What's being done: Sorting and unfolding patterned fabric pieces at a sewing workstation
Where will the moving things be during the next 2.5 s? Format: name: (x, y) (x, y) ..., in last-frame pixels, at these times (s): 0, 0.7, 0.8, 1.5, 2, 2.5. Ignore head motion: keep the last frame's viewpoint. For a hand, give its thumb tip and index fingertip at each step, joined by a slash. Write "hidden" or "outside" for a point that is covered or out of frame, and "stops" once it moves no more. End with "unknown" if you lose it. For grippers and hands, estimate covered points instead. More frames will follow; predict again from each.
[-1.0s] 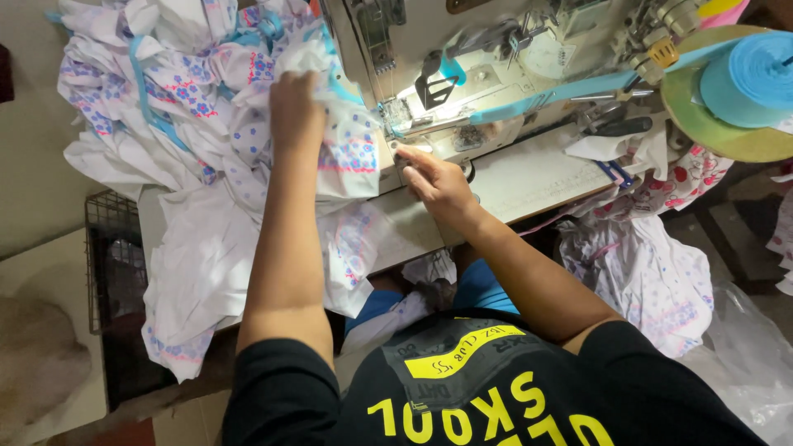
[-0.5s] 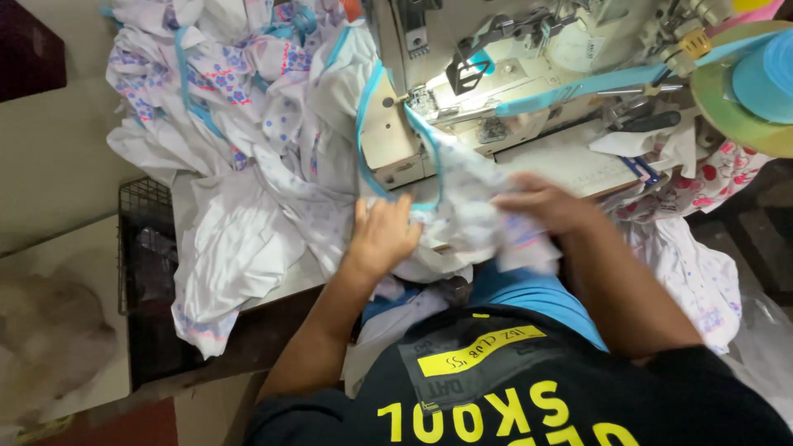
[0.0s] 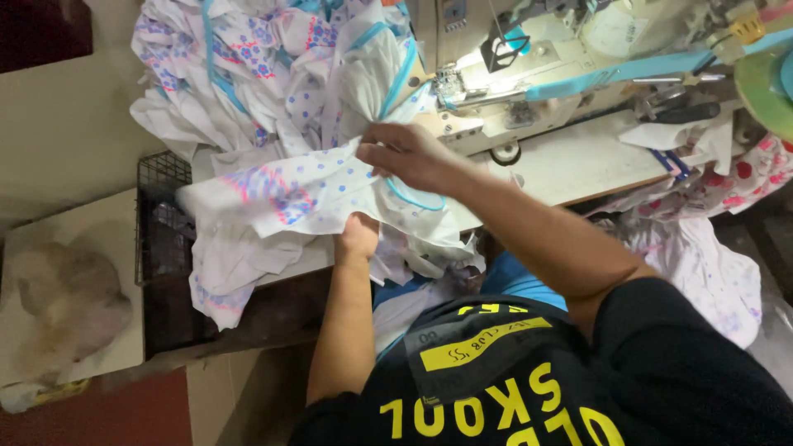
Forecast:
white floral garment with blue trim: (362, 188) (413, 168) (424, 162) (426, 156) (421, 162) (425, 157)
left hand: (383, 232)/(390, 233) (418, 135)/(438, 122) (423, 138)/(435, 120) (442, 185)/(448, 149) (403, 102)/(400, 77) (440, 212)/(442, 198)
right hand: (364, 161)/(360, 165) (436, 186)/(433, 182) (455, 184)/(450, 184) (488, 179)/(488, 186) (465, 180)/(465, 188) (455, 168)/(447, 162)

